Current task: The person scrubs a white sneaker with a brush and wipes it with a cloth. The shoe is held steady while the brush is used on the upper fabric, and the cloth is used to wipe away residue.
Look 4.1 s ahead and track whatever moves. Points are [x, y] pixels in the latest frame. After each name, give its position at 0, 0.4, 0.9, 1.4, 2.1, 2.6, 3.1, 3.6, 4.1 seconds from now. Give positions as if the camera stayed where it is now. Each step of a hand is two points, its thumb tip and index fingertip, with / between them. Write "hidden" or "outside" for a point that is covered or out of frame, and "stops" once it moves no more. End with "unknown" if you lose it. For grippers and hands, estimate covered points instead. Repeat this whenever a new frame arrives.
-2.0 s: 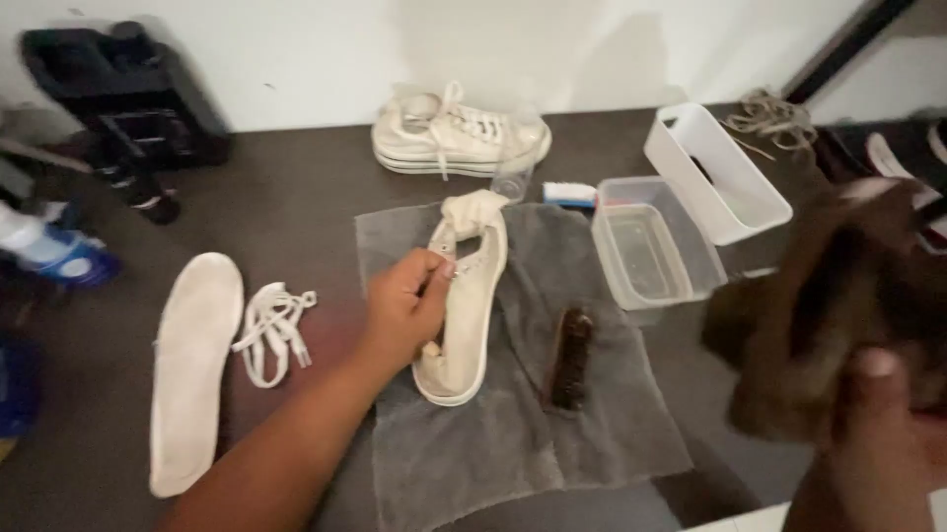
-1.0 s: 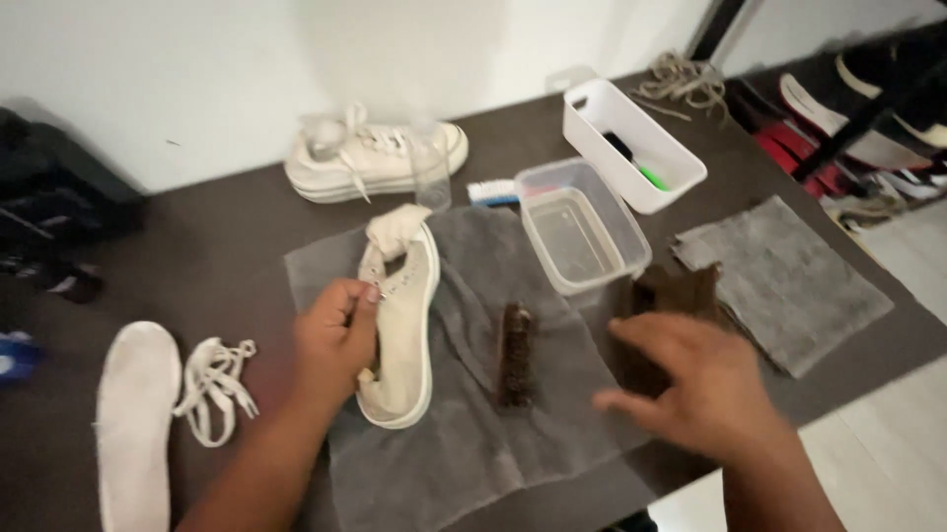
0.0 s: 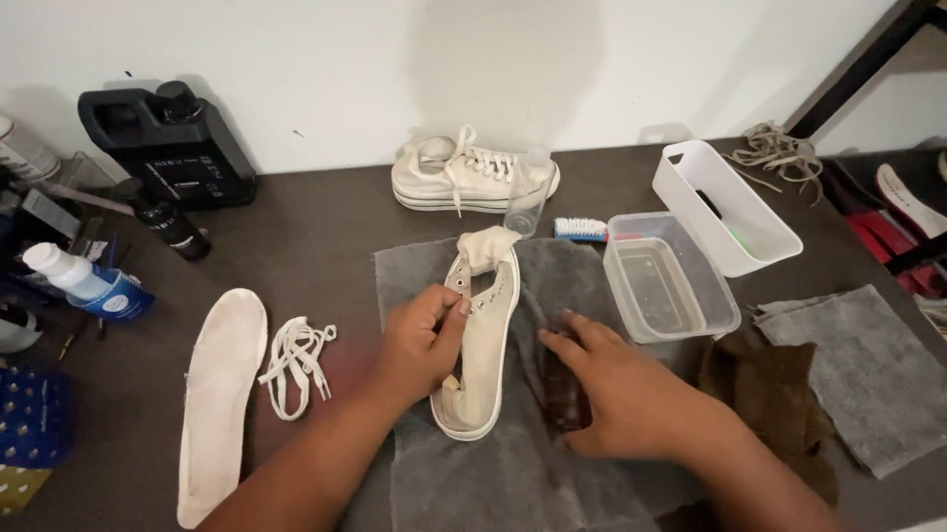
brown wooden shoe brush: [562, 386] [551, 375] [510, 332] [500, 321] [507, 300] [507, 284] [493, 319] [489, 343] [485, 329]
right hand: [566, 452]/[545, 333] [560, 462]/[541, 332] [504, 410]/[522, 275] [497, 391]/[503, 285] [485, 344]/[496, 279] [498, 323]/[530, 244] [491, 379]/[490, 280] [489, 415]/[481, 310] [489, 396]/[484, 291]

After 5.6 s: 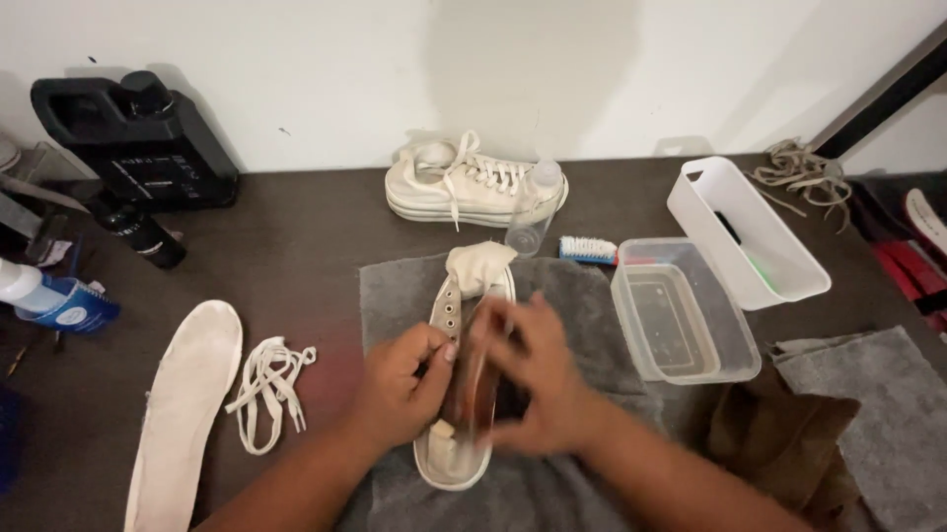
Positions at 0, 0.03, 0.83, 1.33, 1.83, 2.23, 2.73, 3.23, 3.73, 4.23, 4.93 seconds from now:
brown wooden shoe brush: [476, 372] [485, 342] [476, 377] [474, 387] [496, 328] [480, 371] [477, 370] [498, 323] [497, 320] [480, 376] [499, 322]
right hand: [474, 418]/[485, 313] [473, 400]/[491, 303] [478, 457]/[472, 337] [461, 472]/[463, 350] [472, 368]/[491, 290] [470, 452]/[468, 347] [464, 440]/[461, 338] [487, 371]/[503, 284] [482, 365]/[499, 280] [476, 452]/[472, 346] [484, 379]/[504, 284]

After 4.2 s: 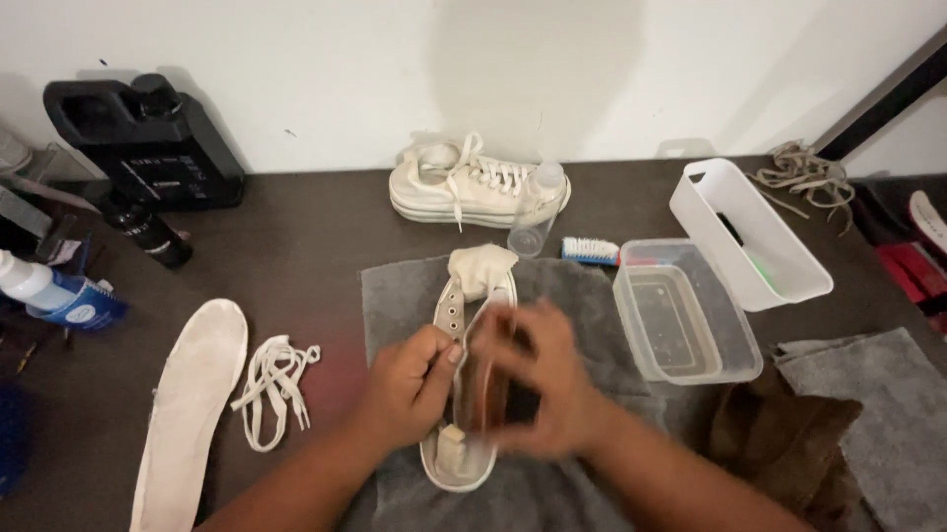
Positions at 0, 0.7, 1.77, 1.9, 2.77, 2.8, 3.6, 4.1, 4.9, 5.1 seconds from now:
brown wooden shoe brush: [484, 375] [502, 322] [500, 323] [486, 380] [488, 368] [489, 394] [497, 333] [501, 328] [485, 423] [482, 425]
right hand: [479, 450]/[476, 345] [487, 378]/[507, 285] [489, 382]/[507, 294] [481, 446]/[478, 335] [491, 432]/[489, 327] [493, 473]/[473, 354] [487, 388]/[506, 298] [489, 373]/[511, 286] [495, 521]/[470, 390] [490, 522]/[468, 391]

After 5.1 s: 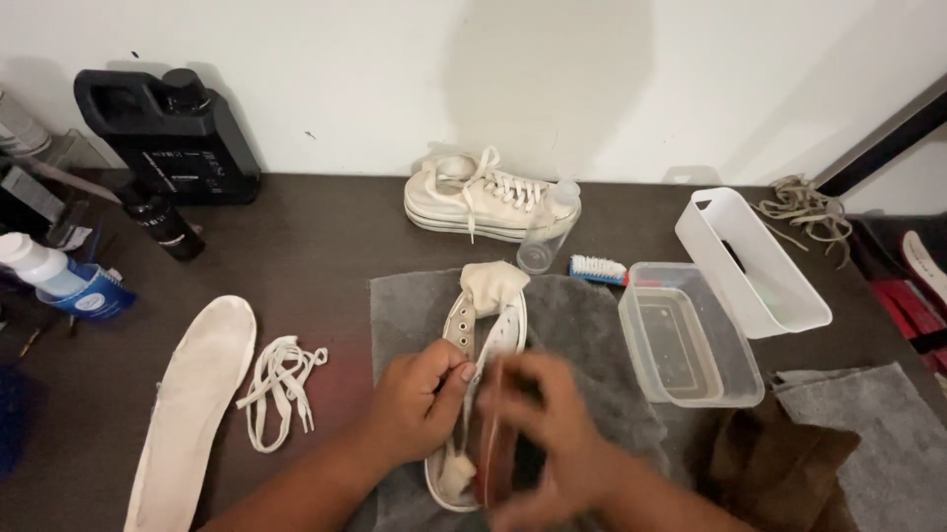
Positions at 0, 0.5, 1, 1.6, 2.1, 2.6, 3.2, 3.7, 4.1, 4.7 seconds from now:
brown wooden shoe brush: [496, 437] [502, 382] [494, 420] [498, 385] [495, 434] [500, 379] [488, 413] [515, 335] [490, 407] [488, 407]
right hand: outside/[484, 403] [488, 453]/[505, 345] [498, 510]/[491, 385] [486, 449]/[502, 346] outside/[484, 400] [492, 448]/[505, 341] [475, 489]/[489, 369] [494, 387]/[530, 307] [478, 490]/[489, 377] [481, 489]/[487, 378]

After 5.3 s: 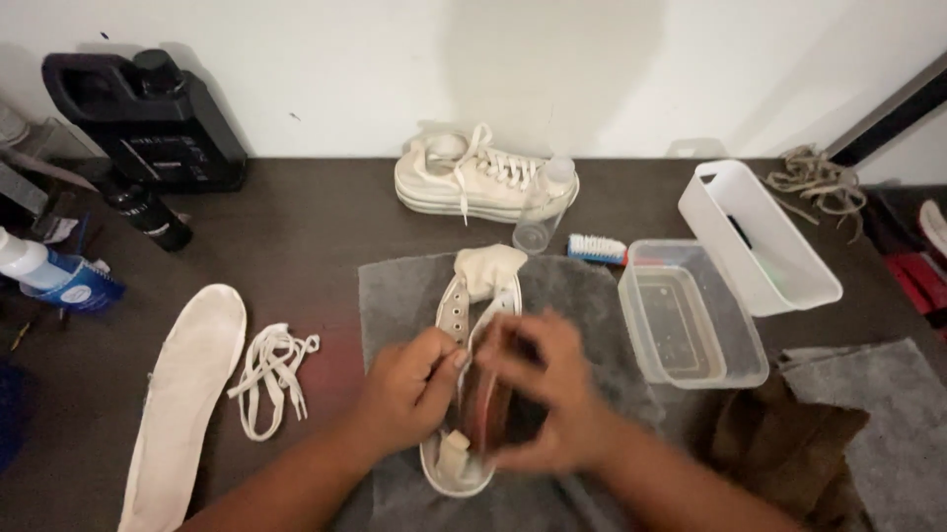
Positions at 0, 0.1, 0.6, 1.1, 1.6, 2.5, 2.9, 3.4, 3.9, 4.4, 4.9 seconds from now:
brown wooden shoe brush: [487, 392] [509, 325] [491, 366] [479, 411] [496, 365] [481, 411] [487, 419] [495, 385] [536, 370] [597, 492] [622, 498]
right hand: [489, 470]/[482, 359] [491, 370]/[519, 285] [491, 435]/[504, 329] [485, 508]/[482, 374] [485, 430]/[505, 324] [482, 505]/[479, 370] [507, 504]/[485, 376] [493, 427]/[495, 334] [544, 366]/[562, 290] [596, 467]/[585, 414] [654, 490]/[667, 454]

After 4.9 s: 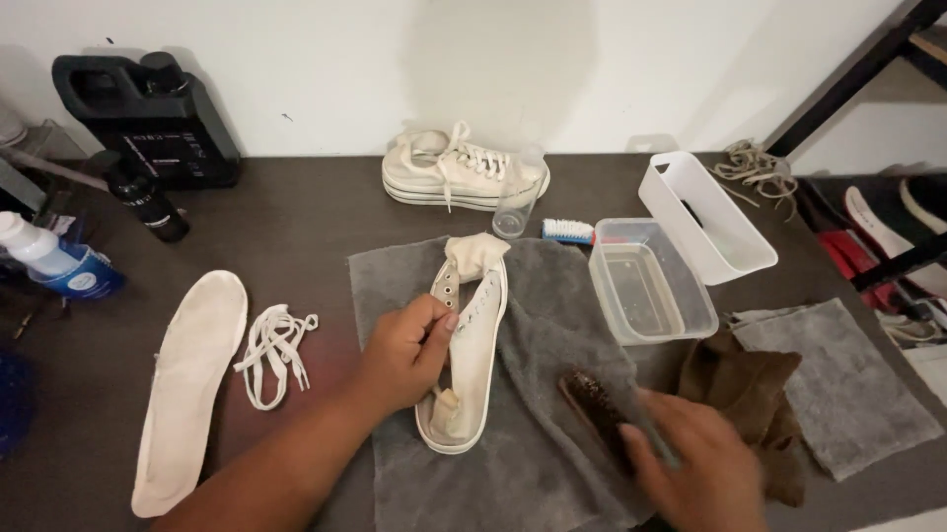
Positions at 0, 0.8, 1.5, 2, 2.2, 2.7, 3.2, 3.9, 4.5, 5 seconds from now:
unlaced white sneaker: [465, 344] [463, 344] [448, 344] [448, 338] [450, 341] [452, 343] [449, 337] [443, 323] [452, 328] [452, 328]
dark brown cloth: [743, 406] [771, 414] [491, 284] [483, 287] [482, 316] [494, 336] [495, 401] [699, 334] [663, 525] outside
left hand: [449, 321]/[447, 331] [449, 322]/[444, 335] [449, 321]/[443, 332] [448, 312]/[445, 327] [445, 315]/[444, 330] [447, 315]/[443, 332] [446, 314]/[444, 328] [433, 302]/[431, 307] [410, 293]/[405, 268] [405, 314]/[412, 265]
right hand: [629, 428]/[638, 395] [778, 436]/[818, 427] [515, 305]/[490, 278] [493, 334]/[477, 305] [497, 357]/[465, 331] [482, 341]/[488, 316] [454, 352]/[485, 350] [736, 323]/[742, 287] [675, 529]/[649, 458] outside/[649, 474]

